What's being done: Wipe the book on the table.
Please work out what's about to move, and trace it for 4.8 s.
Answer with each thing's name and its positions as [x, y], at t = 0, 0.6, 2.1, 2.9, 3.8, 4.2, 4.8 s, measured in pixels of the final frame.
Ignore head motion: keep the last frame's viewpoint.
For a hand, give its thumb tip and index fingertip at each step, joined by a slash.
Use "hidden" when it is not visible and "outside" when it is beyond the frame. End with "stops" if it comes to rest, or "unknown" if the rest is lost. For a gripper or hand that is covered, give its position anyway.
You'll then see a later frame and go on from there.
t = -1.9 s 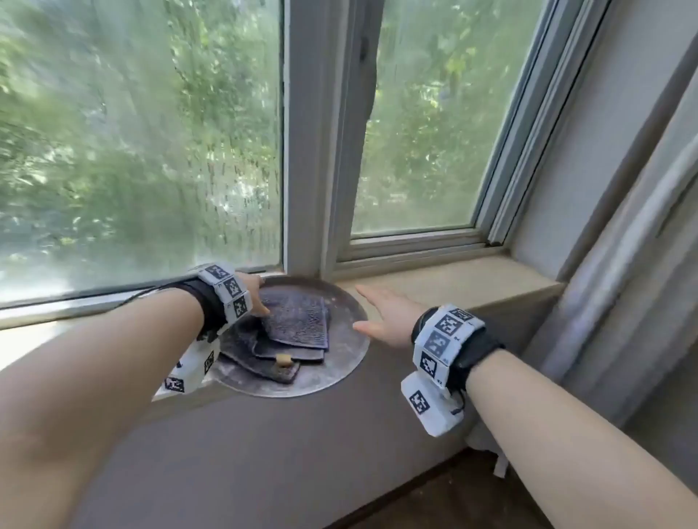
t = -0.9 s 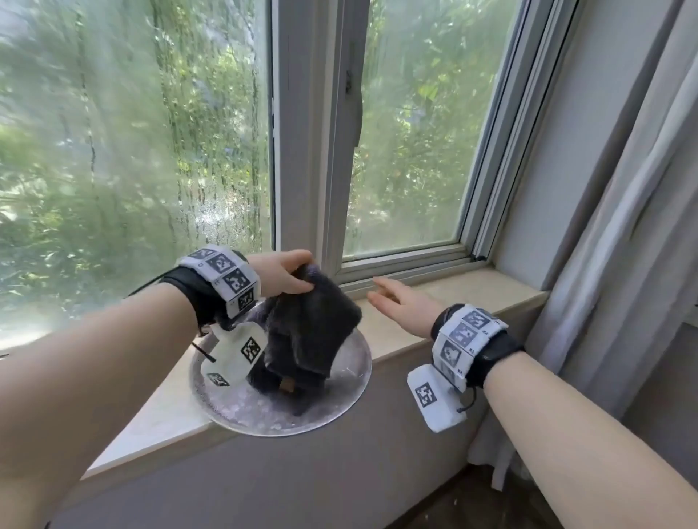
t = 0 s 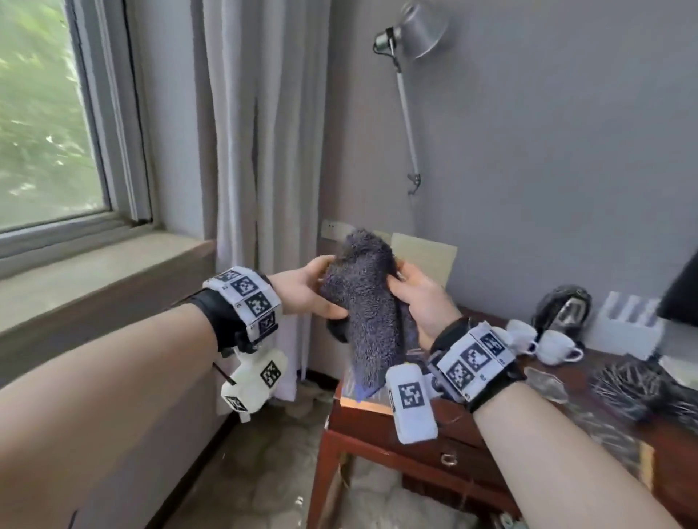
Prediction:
dark gray cloth: [365, 305] [456, 361] [434, 429] [427, 422] [426, 403] [423, 408] [422, 400]
gray book with orange border: [362, 395] [362, 395] [382, 377] [382, 376] [383, 378] [385, 386] [384, 388]
left hand: [338, 313]/[346, 268] [449, 346]/[455, 319] [378, 404]/[362, 370] [380, 411]/[362, 369] [376, 412]/[364, 371] [376, 404]/[369, 377] [381, 410]/[363, 374]
right hand: [378, 275]/[368, 262] [456, 327]/[453, 321] [412, 401]/[394, 394] [407, 398]/[388, 392] [416, 380]/[400, 370] [412, 388]/[394, 379] [406, 380]/[390, 378]

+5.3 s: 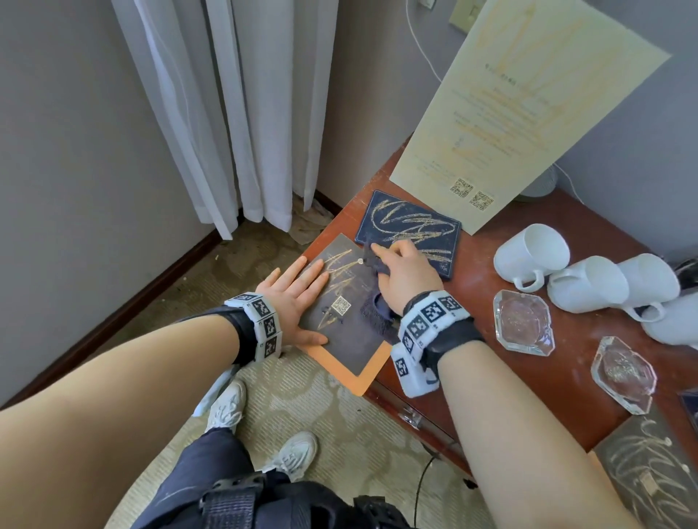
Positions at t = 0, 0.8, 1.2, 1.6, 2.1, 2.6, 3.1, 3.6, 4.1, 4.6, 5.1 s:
dark gray cloth: [380, 310] [401, 355] [397, 374] [383, 390] [344, 376] [348, 386] [354, 327] [347, 347] [368, 341] [334, 317] [313, 319]
gray book with orange border: [347, 309] [348, 308] [351, 309] [349, 308] [349, 300] [347, 298] [340, 306] [342, 303] [339, 307] [333, 307] [340, 302]
left hand: [329, 340]/[328, 270] [326, 340]/[328, 270] [327, 339]/[327, 269] [327, 338]/[328, 271] [306, 345]/[307, 264] [303, 347]/[305, 265] [299, 347]/[306, 264] [300, 345]/[305, 264] [301, 345]/[303, 261] [299, 338]/[289, 255] [300, 334]/[285, 254]
right hand: [384, 273]/[368, 248] [400, 315]/[370, 298] [397, 336]/[368, 321] [383, 345]/[351, 328] [345, 349]/[313, 332] [341, 346]/[304, 336] [368, 291]/[346, 266] [354, 326]/[318, 312] [367, 295]/[340, 273] [343, 286]/[319, 262] [318, 299]/[289, 281]

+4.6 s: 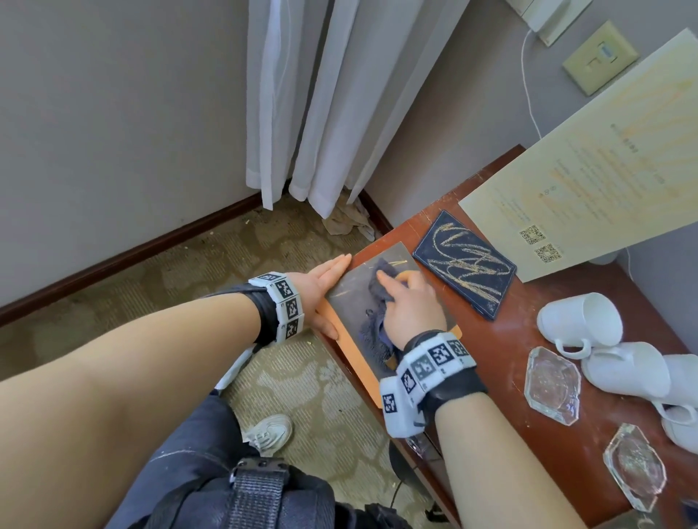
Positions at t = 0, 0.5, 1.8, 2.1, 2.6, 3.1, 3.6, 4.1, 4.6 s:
dark gray cloth: [376, 325] [355, 321] [419, 338] [424, 384] [427, 383] [409, 390] [452, 403] [481, 429] [420, 419]
gray book with orange border: [376, 314] [384, 311] [385, 315] [387, 317] [392, 317] [394, 319] [429, 311] [429, 316] [411, 319]
left hand: [336, 335]/[347, 250] [337, 331]/[341, 247] [334, 331]/[350, 258] [337, 331]/[353, 257] [363, 335]/[384, 279] [391, 294]/[391, 262] [424, 254]/[436, 252] [385, 290]/[392, 299] [366, 343]/[392, 285]
right hand: [395, 297]/[376, 266] [366, 303]/[341, 276] [442, 306]/[423, 278] [446, 355]/[417, 322] [455, 357]/[442, 323] [436, 365]/[419, 326] [489, 377]/[495, 342] [520, 408]/[526, 369] [440, 387]/[429, 353]

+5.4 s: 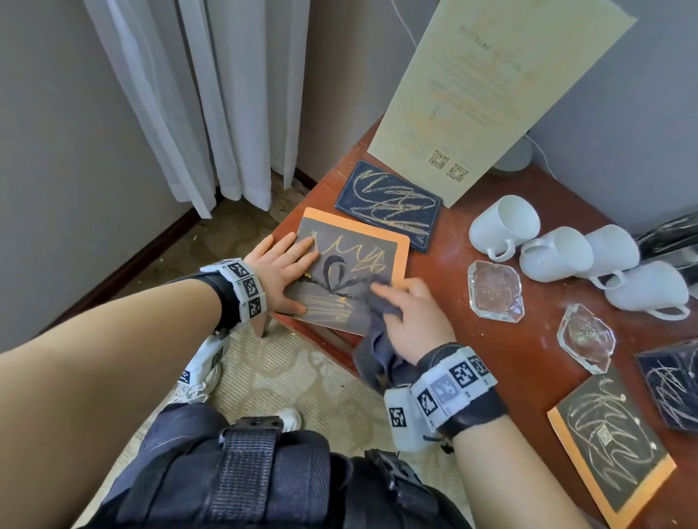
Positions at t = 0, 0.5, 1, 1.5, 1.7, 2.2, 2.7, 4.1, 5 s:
dark gray cloth: [376, 344] [377, 313] [374, 322] [329, 287] [357, 299] [371, 325] [346, 351] [289, 310] [328, 297]
gray book with orange border: [345, 273] [342, 270] [341, 272] [343, 267] [339, 270] [343, 269] [340, 270] [336, 268] [319, 304]
left hand: [308, 308]/[319, 248] [308, 308]/[318, 247] [307, 308]/[319, 247] [309, 308]/[315, 244] [308, 306]/[314, 243] [308, 306]/[315, 244] [292, 316]/[315, 246] [277, 316]/[302, 231] [277, 302]/[310, 260]
right hand: [392, 306]/[370, 279] [389, 280]/[366, 256] [383, 293]/[353, 267] [345, 294]/[311, 280] [358, 266]/[330, 250] [386, 288]/[362, 263] [375, 322]/[376, 288] [302, 294]/[285, 268] [335, 276]/[325, 254]

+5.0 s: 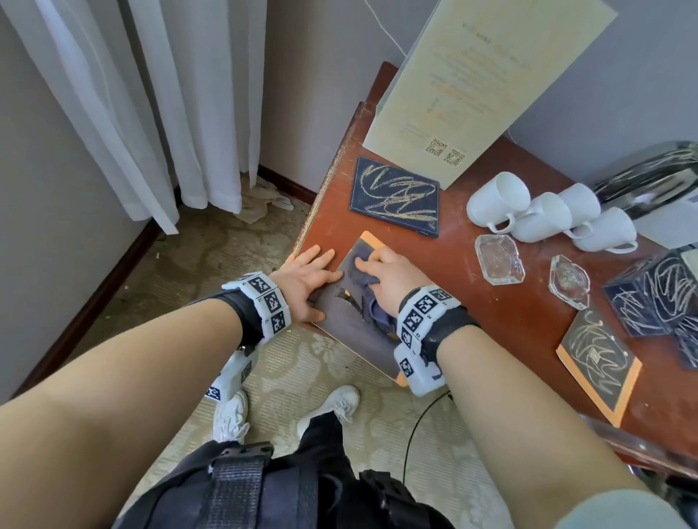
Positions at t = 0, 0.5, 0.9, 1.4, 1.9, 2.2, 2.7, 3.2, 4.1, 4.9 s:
dark gray cloth: [371, 300] [362, 297] [367, 293] [405, 306] [432, 330] [429, 328] [417, 334] [437, 368] [416, 343] [385, 311]
gray book with orange border: [365, 309] [366, 308] [370, 306] [382, 306] [382, 309] [386, 308] stops
left hand: [325, 316]/[343, 267] [327, 318]/[337, 272] [329, 319]/[339, 274] [349, 309]/[339, 275] [348, 310]/[340, 276] [364, 309]/[368, 263] [364, 313]/[368, 265] [365, 313]/[368, 266] [366, 313]/[369, 263] [361, 328]/[368, 264]
right hand: [375, 279]/[356, 259] [375, 282]/[339, 257] [380, 273]/[340, 251] [417, 288]/[388, 265] [440, 310]/[415, 280] [439, 310]/[414, 280] [422, 306]/[400, 279] [427, 337]/[420, 331] [422, 328]/[398, 302] [397, 303]/[374, 275]

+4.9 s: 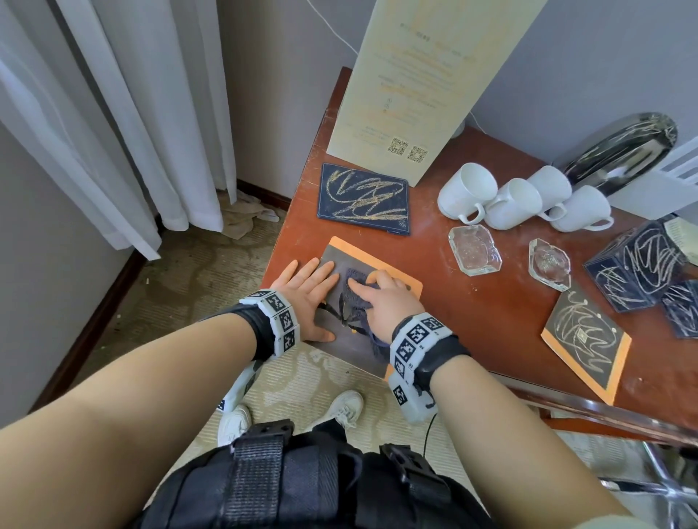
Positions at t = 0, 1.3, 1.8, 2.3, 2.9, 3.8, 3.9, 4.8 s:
dark gray cloth: [360, 314] [430, 315] [408, 266] [445, 279] [515, 344] [509, 380] [510, 361] [508, 347]
gray book with orange border: [358, 308] [337, 290] [353, 294] stops
dark blue scribbled pad: [364, 199] [364, 199] [367, 197] [403, 219] [441, 271] [452, 311] stops
left hand: [336, 333]/[339, 269] [322, 275]/[310, 236] [350, 204]/[320, 183] [375, 215]/[370, 209] [396, 261]/[405, 255] [441, 336]/[434, 283] stops
right hand: [370, 305]/[346, 279] [442, 280]/[420, 262] [419, 231]/[403, 218] [455, 246]/[440, 226] [538, 318]/[530, 294] [506, 355]/[481, 352] [512, 332]/[486, 323] [513, 317]/[486, 306]

